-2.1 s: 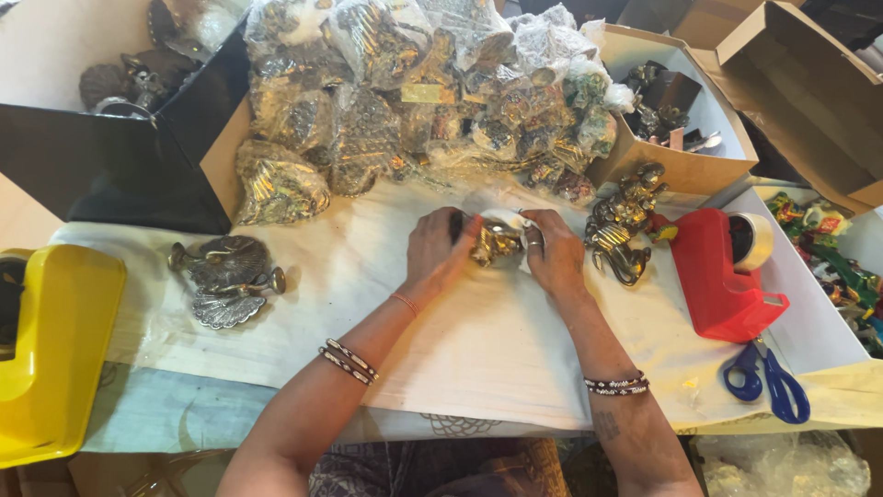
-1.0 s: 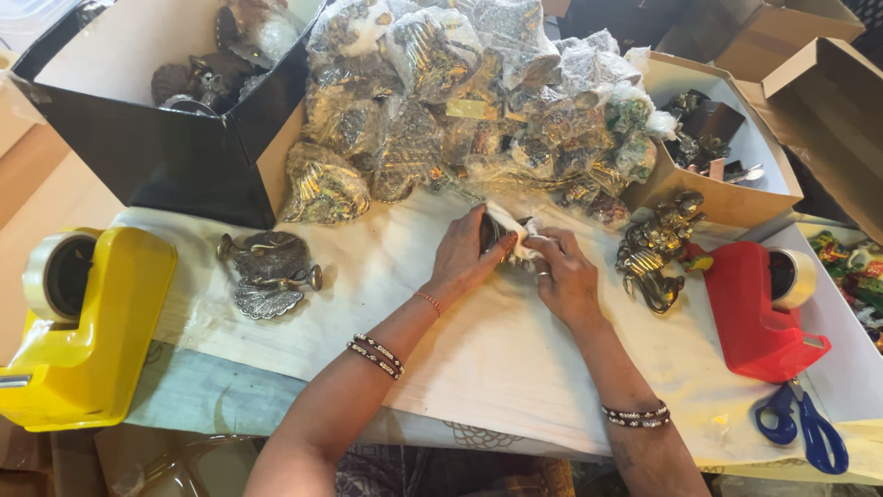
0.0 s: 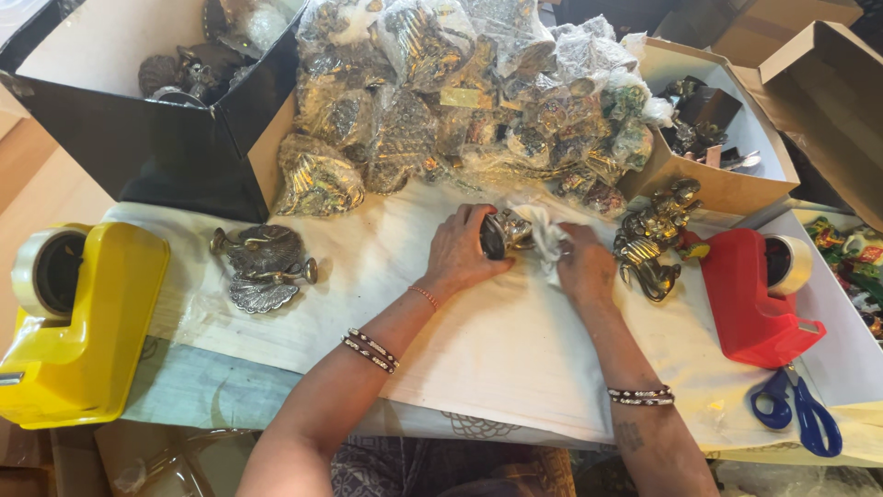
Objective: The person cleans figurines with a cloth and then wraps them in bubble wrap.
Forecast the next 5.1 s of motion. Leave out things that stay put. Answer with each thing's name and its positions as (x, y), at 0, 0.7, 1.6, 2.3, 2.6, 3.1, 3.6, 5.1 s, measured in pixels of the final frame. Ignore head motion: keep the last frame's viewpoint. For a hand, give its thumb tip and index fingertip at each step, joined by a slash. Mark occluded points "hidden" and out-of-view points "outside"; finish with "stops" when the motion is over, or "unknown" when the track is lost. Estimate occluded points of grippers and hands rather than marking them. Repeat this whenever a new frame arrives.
white cleaning cloth: (544, 235) (544, 223) (528, 215) (551, 212) (522, 220) (516, 218) (554, 235) (553, 229)
left hand: (504, 269)/(495, 212) (526, 238)/(484, 192) (512, 270)/(504, 207) (521, 244)/(495, 214) (503, 224)/(482, 185) (520, 239)/(495, 203) (513, 257)/(500, 191) (514, 268)/(512, 207)
right hand: (568, 248)/(561, 222) (565, 247)/(556, 227) (556, 244)/(549, 224) (573, 231)/(571, 216) (547, 247)/(540, 229) (540, 246)/(537, 224) (566, 248)/(559, 228) (566, 246)/(558, 228)

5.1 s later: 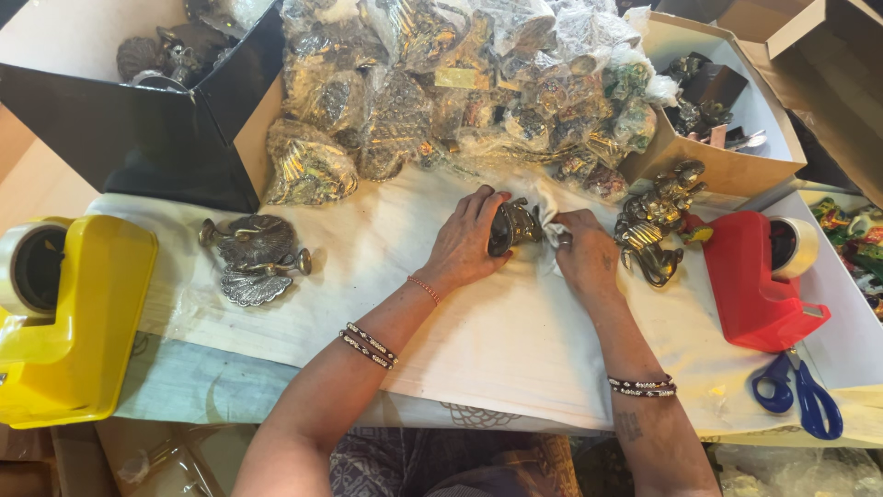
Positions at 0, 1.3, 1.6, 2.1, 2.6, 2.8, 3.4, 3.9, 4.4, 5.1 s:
white cleaning cloth: (549, 218) (548, 218) (530, 208) (553, 215) (550, 226) (562, 205) (551, 219) (538, 217) (532, 213) (544, 214)
left hand: (510, 258)/(508, 196) (513, 260)/(505, 194) (528, 239)/(491, 197) (508, 252)/(498, 187) (511, 245)/(494, 194) (524, 250)/(499, 201) (511, 231)/(479, 180) (504, 252)/(491, 181) (514, 256)/(490, 193) (503, 261)/(500, 190)
right hand: (563, 236)/(555, 217) (571, 239)/(559, 214) (563, 233)/(545, 214) (571, 230)/(559, 210) (565, 235)/(556, 215) (582, 222)/(574, 201) (569, 237)/(559, 216) (556, 237)/(544, 215) (559, 235)/(546, 212) (571, 241)/(560, 215)

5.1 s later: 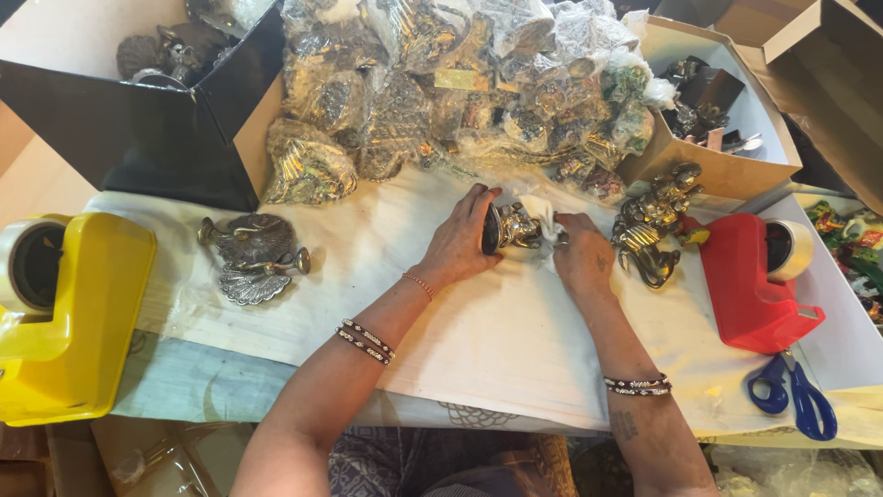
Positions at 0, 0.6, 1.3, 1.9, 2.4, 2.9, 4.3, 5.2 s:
white cleaning cloth: (541, 215) (549, 219) (561, 212) (550, 212) (554, 211) (555, 228) (560, 208) (530, 211)
left hand: (501, 261)/(497, 191) (516, 234)/(488, 196) (517, 272)/(513, 214) (507, 269)/(514, 210) (525, 253)/(501, 212) (507, 232)/(486, 178) (506, 255)/(492, 181) (501, 257)/(491, 181)
right hand: (568, 242)/(557, 216) (573, 240)/(564, 215) (586, 229)/(580, 205) (575, 235)/(563, 211) (580, 227)/(569, 206) (573, 237)/(565, 213) (572, 228)/(562, 209) (546, 245)/(529, 218)

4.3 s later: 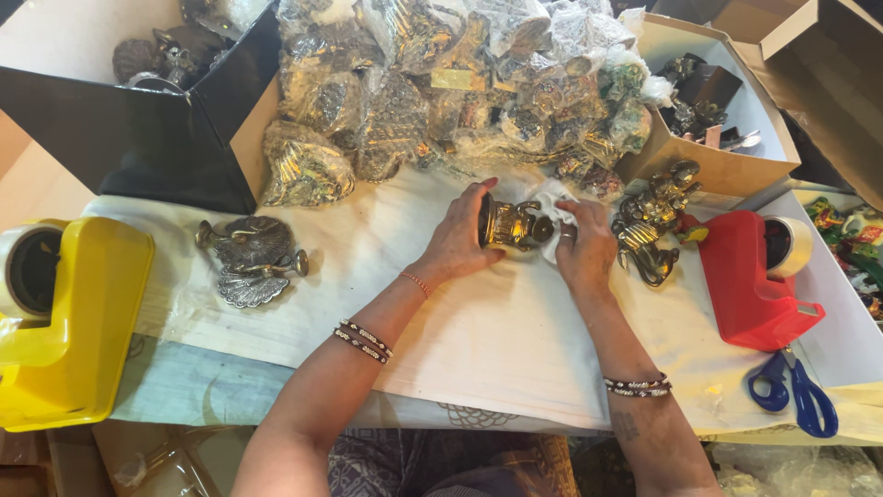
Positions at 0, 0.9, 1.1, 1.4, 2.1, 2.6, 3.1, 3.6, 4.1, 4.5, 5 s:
white cleaning cloth: (556, 207) (527, 211) (543, 222) (528, 209) (521, 211) (546, 208) (541, 205) (543, 221) (541, 213) (532, 212) (582, 195)
left hand: (504, 255)/(488, 182) (498, 257)/(487, 182) (500, 255)/(488, 184) (500, 260)/(491, 187) (514, 270)/(505, 201) (507, 270)/(525, 208) (508, 260)/(497, 196) (504, 239)/(476, 188) (507, 262)/(503, 194) (500, 252)/(491, 188) (483, 246)/(487, 190)
right hand: (569, 228)/(559, 208) (544, 244)/(525, 218) (559, 239)/(548, 215) (556, 234)/(542, 207) (546, 236)/(534, 213) (565, 229)/(555, 206) (566, 235)/(560, 210) (561, 237)/(553, 214) (563, 240)/(548, 211) (560, 233)/(545, 208) (571, 218)/(581, 186)

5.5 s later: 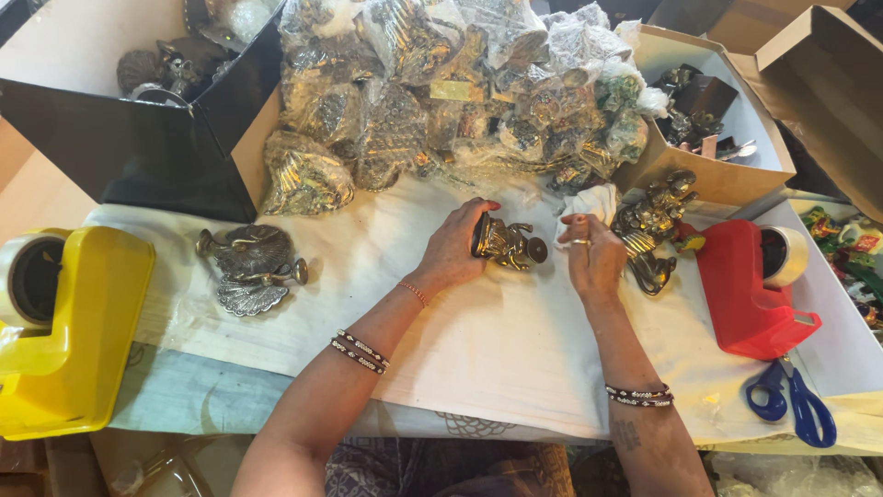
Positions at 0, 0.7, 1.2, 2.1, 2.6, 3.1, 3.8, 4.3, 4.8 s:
right hand: (577, 215)/(565, 224) (563, 221)/(551, 226) (568, 214)/(555, 228) (567, 214)/(552, 232) (547, 258)/(542, 246) (544, 255)/(546, 247) (567, 226)/(564, 245) (581, 215)/(574, 246) (580, 216)/(569, 252)

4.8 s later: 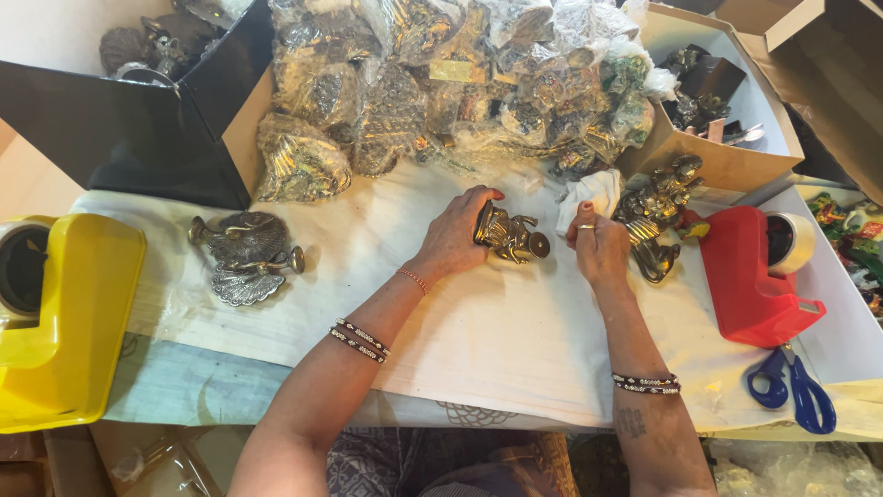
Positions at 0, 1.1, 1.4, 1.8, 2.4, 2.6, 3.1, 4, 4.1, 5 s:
small brass figurine: (510, 235) (511, 216) (516, 219) (515, 219) (514, 219) (513, 219) (513, 218) (516, 217) (513, 218) (498, 200)
left hand: (484, 246)/(499, 198) (482, 194)/(508, 213) (497, 206)/(501, 199) (510, 239)/(507, 190) (514, 248)/(505, 184) (514, 249)/(504, 180) (514, 249)/(503, 187) (511, 250)/(504, 189) (515, 243)/(497, 187) (481, 227)/(469, 181)
right hand: (582, 203)/(570, 240) (516, 240)/(532, 207) (529, 236)/(544, 204) (521, 242)/(556, 180) (546, 218)/(561, 180) (544, 216)/(546, 189) (548, 214)/(552, 193) (517, 233)/(547, 176) (514, 235)/(553, 176) (522, 236)/(525, 205)

